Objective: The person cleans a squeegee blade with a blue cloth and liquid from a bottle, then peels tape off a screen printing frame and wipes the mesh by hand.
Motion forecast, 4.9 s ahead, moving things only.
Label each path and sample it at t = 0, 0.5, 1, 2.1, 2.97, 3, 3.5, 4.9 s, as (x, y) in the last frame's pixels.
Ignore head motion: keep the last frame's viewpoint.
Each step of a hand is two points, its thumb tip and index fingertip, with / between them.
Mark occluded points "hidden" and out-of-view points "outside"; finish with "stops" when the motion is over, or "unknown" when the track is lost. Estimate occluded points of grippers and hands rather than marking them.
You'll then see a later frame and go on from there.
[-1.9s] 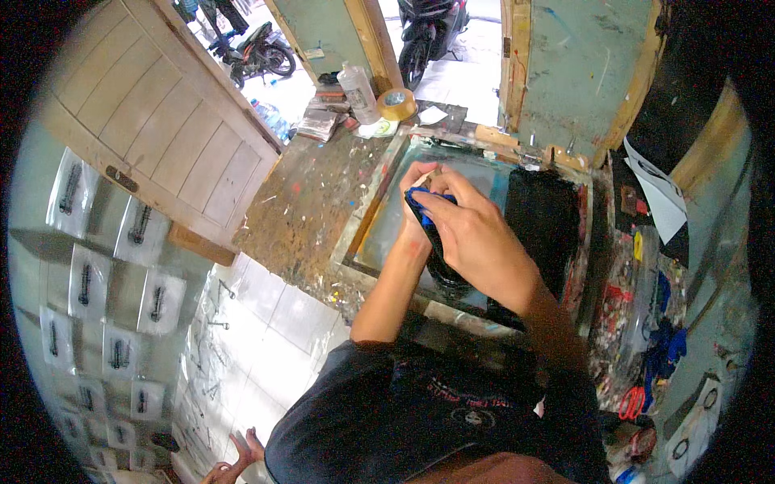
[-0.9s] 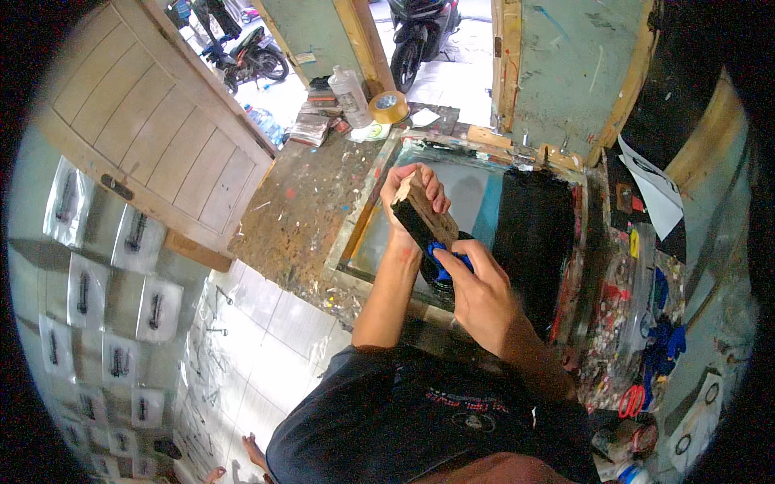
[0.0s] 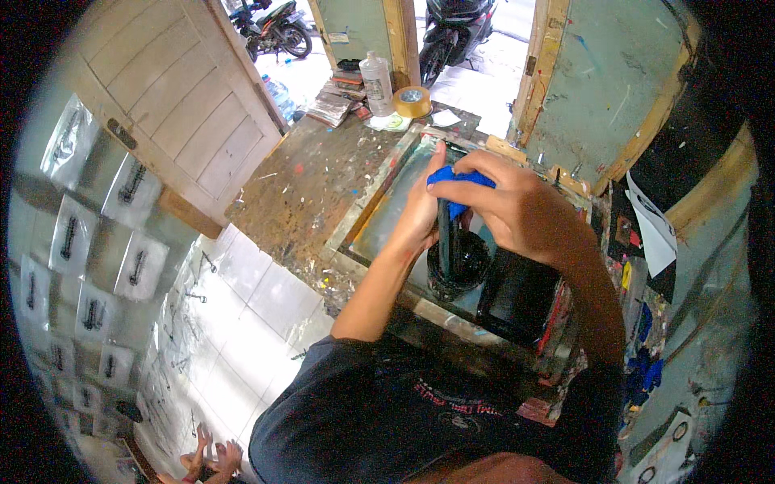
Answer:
wooden squeegee with dark blade: (449, 230) (450, 220) (454, 217) (437, 213) (417, 243) (416, 243) (393, 253) (245, 326)
small crumpled blue cloth: (458, 184) (480, 200) (485, 229) (479, 273) (462, 207) (461, 206) (436, 229) (319, 343)
left hand: (438, 150)/(467, 170) (435, 163)/(458, 179) (438, 163)/(456, 182) (420, 167)/(424, 177) (402, 199)/(394, 210) (401, 199)/(393, 210) (377, 210)/(371, 223) (212, 322)/(225, 322)
right hand: (478, 200)/(441, 187) (494, 203)/(474, 197) (495, 231)/(479, 227) (489, 275)/(475, 271) (487, 233)/(457, 214) (487, 232)/(457, 213) (463, 227)/(434, 221) (331, 344)/(320, 340)

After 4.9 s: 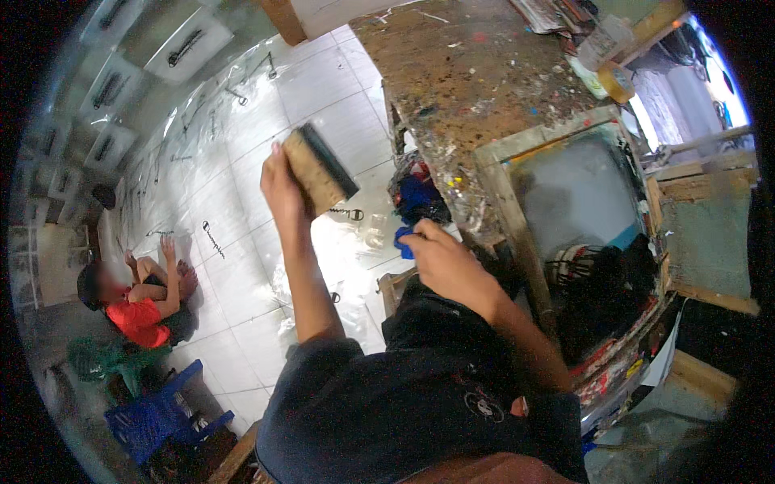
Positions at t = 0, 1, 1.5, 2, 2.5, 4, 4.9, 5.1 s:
wooden squeegee with dark blade: (318, 169) (352, 253) (358, 245) (336, 243) (387, 222) (497, 204) (527, 249) (525, 251)
larger blue cloth: hidden (419, 191) (414, 194) (399, 194) (504, 244) (576, 353) (508, 307) (512, 309)
left hand: (274, 144)/(293, 150) (331, 230)/(337, 241) (340, 222)/(344, 235) (312, 219)/(320, 232) (365, 176)/(371, 193) (508, 168)/(478, 164) (535, 199)/(525, 210) (534, 201)/(523, 210)
right hand: (421, 252)/(408, 239) (410, 216)/(417, 205) (407, 198)/(413, 190) (411, 184)/(409, 169) (527, 265)/(518, 253) (593, 355)/(587, 339) (509, 298)/(511, 299) (518, 300)/(516, 297)

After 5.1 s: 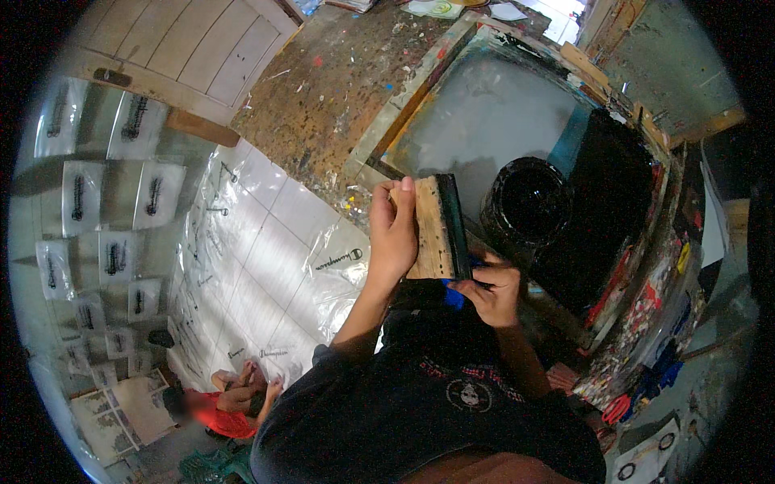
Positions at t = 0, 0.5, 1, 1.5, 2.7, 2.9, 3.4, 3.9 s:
wooden squeegee with dark blade: (434, 229) (437, 236) (442, 242) (446, 250) (457, 305) (458, 309) (459, 325) (448, 308)
larger blue cloth: (460, 288) (459, 296) (462, 299) (478, 293) (495, 249) (493, 259) (494, 279) (484, 261)
left hand: (406, 180)/(412, 191) (408, 188)/(413, 195) (413, 191)/(422, 201) (413, 197)/(426, 204) (455, 234)/(473, 235) (461, 244)/(484, 241) (469, 265)/(486, 258) (453, 240)/(472, 246)
right hand: (453, 279)/(456, 275) (451, 291)/(457, 279) (451, 296)/(458, 284) (452, 303)/(466, 287) (447, 347)/(480, 242) (444, 353)/(468, 256) (447, 349)/(477, 274) (437, 350)/(468, 257)

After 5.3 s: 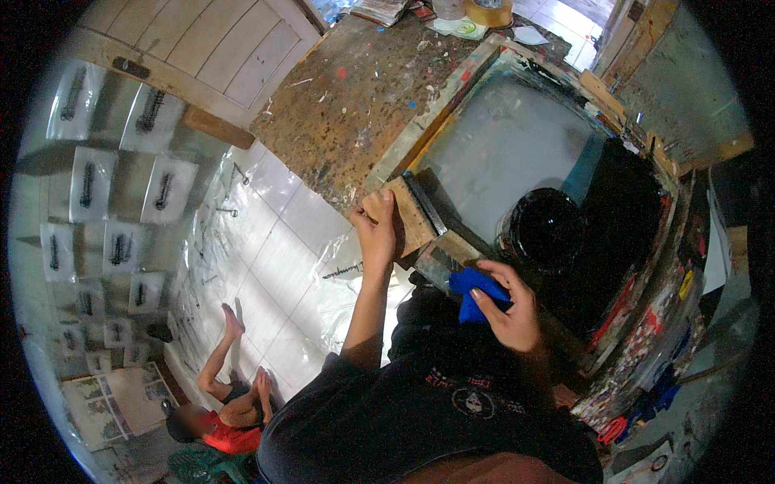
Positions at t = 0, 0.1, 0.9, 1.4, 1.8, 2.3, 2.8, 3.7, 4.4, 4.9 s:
wooden squeegee with dark blade: (409, 215) (409, 216) (416, 240) (415, 241) (390, 227) (412, 218) stops
larger blue cloth: (477, 292) (475, 288) (459, 253) (458, 257) (463, 266) (488, 293) (513, 316) (623, 285) (534, 270) (510, 271)
translucent plastic bottle: hidden hidden hidden hidden hidden hidden outside outside (435, 252) (406, 241)
left hand: (382, 193)/(372, 199) (384, 197)/(381, 198) (401, 217)/(418, 218) (399, 216)/(418, 217) (373, 204)/(384, 203) (401, 210)/(391, 210) (359, 162)/(325, 164) outside (407, 283)/(454, 215) (377, 270)/(445, 205)
right hand: (478, 288)/(478, 268) (476, 285)/(477, 268) (463, 253)/(458, 230) (460, 253)/(454, 232) (472, 261)/(471, 240) (497, 288)/(492, 270) (520, 328)/(522, 307) (610, 299)/(623, 271) (533, 281)/(537, 254) (524, 276)/(509, 255)

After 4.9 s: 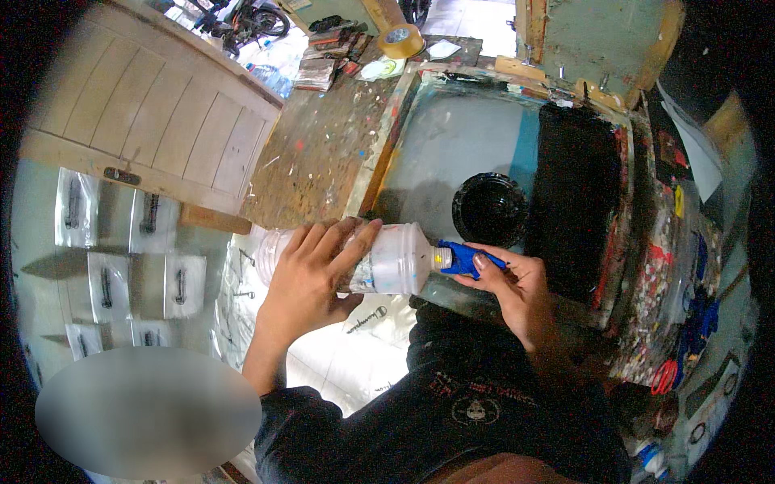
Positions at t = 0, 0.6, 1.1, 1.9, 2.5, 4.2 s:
wooden squeegee with dark blade: (382, 246) (382, 246) (382, 246) (382, 246) (381, 247) (369, 279)
larger blue cloth: (467, 259) (458, 265) (429, 258) (452, 281) (455, 291) (408, 312)
translucent plastic bottle: (357, 258) (348, 260) (350, 258) (276, 182) stops
left hand: (352, 292)/(379, 222) (342, 292)/(373, 223) (347, 292)/(338, 229) (295, 176)/(259, 175) (383, 254)/(381, 258) (366, 284)/(367, 278)
right hand: (479, 258)/(464, 246) (472, 262)/(455, 254) (448, 256)/(431, 246) (460, 291)/(461, 268) (461, 303)/(462, 284) (419, 323)/(408, 309)

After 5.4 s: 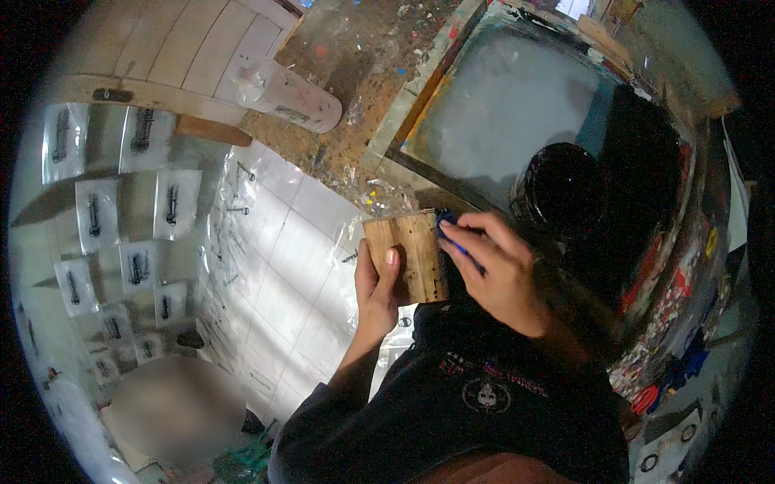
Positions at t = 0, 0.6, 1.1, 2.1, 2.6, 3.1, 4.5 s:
wooden squeegee with dark blade: (411, 257) (410, 249) (410, 263) (425, 264) (411, 243) (444, 270) (409, 250)
larger blue cloth: (451, 234) (457, 273) (450, 235) (456, 239) (458, 285) (475, 231) (496, 286)
left hand: (391, 247)/(392, 232) (388, 246)/(383, 226) (390, 254)/(384, 228) (394, 257)/(383, 226) (378, 239)/(369, 210) (411, 254)/(402, 223) (370, 237)/(376, 214)
right hand: (453, 245)/(452, 221) (459, 275)/(455, 257) (455, 245)/(451, 220) (466, 251)/(459, 221) (463, 292)/(454, 268) (482, 248)/(480, 219) (492, 294)/(491, 276)

